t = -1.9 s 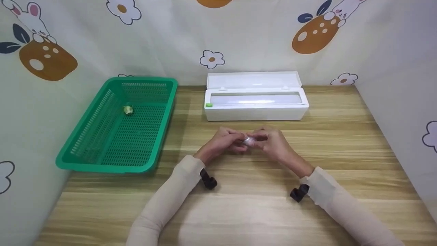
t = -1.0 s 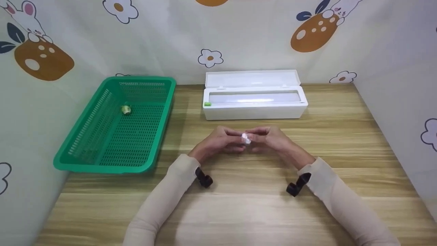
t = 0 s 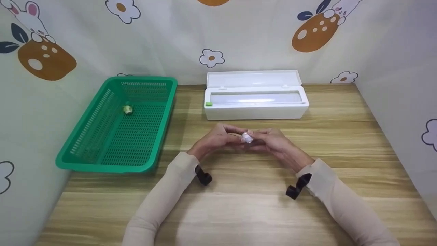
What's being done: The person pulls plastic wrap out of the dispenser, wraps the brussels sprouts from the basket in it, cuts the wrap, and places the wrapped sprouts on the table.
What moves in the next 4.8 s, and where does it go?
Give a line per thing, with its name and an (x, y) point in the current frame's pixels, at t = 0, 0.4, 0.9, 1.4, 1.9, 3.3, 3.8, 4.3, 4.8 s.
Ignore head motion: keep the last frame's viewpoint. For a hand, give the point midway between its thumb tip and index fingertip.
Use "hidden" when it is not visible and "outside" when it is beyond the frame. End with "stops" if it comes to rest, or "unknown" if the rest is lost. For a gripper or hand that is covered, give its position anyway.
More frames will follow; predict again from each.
plastic-wrapped brussels sprout: (247, 138) (246, 137) (236, 135) (217, 134) (208, 137) stops
left hand: (243, 138) (242, 133) (233, 138) (213, 136) (203, 138) (219, 102) (215, 105) stops
right hand: (244, 135) (244, 136) (236, 138) (216, 137) (207, 139) (273, 98) (285, 98) (287, 101) (290, 102)

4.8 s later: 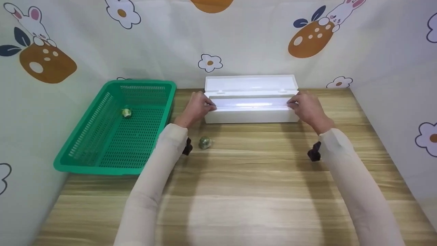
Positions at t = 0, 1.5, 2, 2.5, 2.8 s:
sheet of clear plastic wrap: (253, 107) (251, 98) (250, 100) (252, 88) (253, 78)
left hand: (213, 109) (211, 93) (213, 96) (211, 77) (209, 56)
right hand: (286, 107) (286, 93) (283, 95) (292, 73) (302, 50)

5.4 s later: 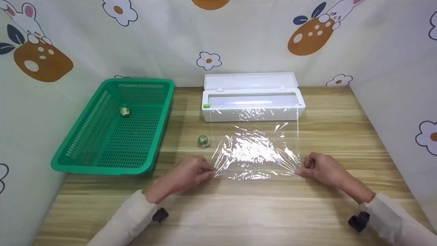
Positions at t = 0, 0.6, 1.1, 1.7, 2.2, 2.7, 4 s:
brussels sprout: (124, 111) (124, 111) (124, 111) (127, 112) (125, 113) (133, 103) (225, 124)
left hand: (212, 175) (149, 104) (124, 97) (124, 111) (119, 116) (130, 105) (222, 127)

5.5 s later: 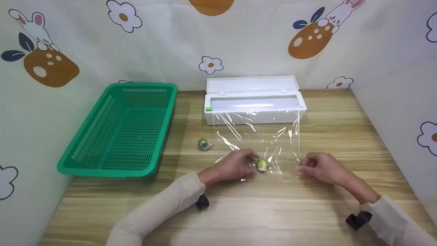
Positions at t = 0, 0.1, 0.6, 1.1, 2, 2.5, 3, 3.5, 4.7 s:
brussels sprout: (262, 165) (262, 165) (262, 165) (260, 159) (260, 159) (259, 149) (257, 143) (256, 134) hidden
sheet of clear plastic wrap: (258, 144) (259, 144) (255, 144) (257, 138) (257, 137) (257, 133) (256, 129) (255, 127) (249, 127)
left hand: (254, 169) (243, 170) (219, 177) (219, 160) (249, 164) (253, 156) (253, 146) (251, 136) (212, 111)
right hand: (299, 172) (301, 170) (288, 178) (289, 162) (263, 165) (259, 155) (257, 147) (257, 137) (232, 111)

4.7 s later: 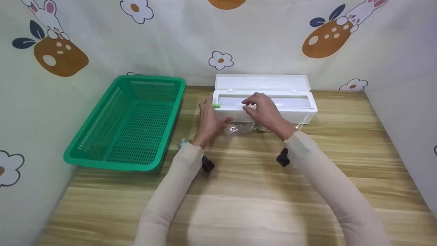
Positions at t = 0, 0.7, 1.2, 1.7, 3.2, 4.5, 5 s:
sheet of clear plastic wrap: (249, 128) (249, 128) (249, 128) (249, 128) (272, 133) (272, 127) (267, 127)
green slide cutter: (216, 106) (215, 107) (262, 107) (312, 108) stops
left hand: (220, 108) (220, 105) (219, 106) (220, 107) (219, 122) (255, 124) (253, 132)
right hand: (240, 109) (214, 107) (227, 107) (313, 110) (302, 124) (267, 122) (261, 127)

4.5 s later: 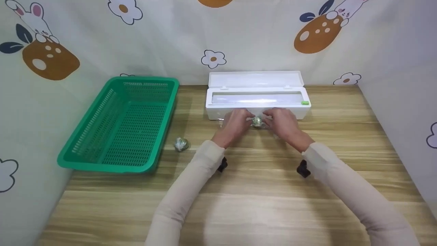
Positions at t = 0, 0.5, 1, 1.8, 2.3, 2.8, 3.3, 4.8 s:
brussels sprout: (257, 122) (257, 122) (257, 120) (252, 132) (255, 137) (257, 141) (256, 145) (252, 145)
sheet of clear plastic wrap: (257, 124) (257, 124) (255, 122) (254, 133) (257, 134) (255, 131) (253, 132) (252, 140)
left hand: (250, 121) (248, 130) (256, 137) (250, 133) (254, 139) (252, 143) (253, 149) (249, 141)
right hand: (261, 119) (256, 125) (256, 124) (260, 137) (257, 146) (258, 141) (252, 141) (256, 148)

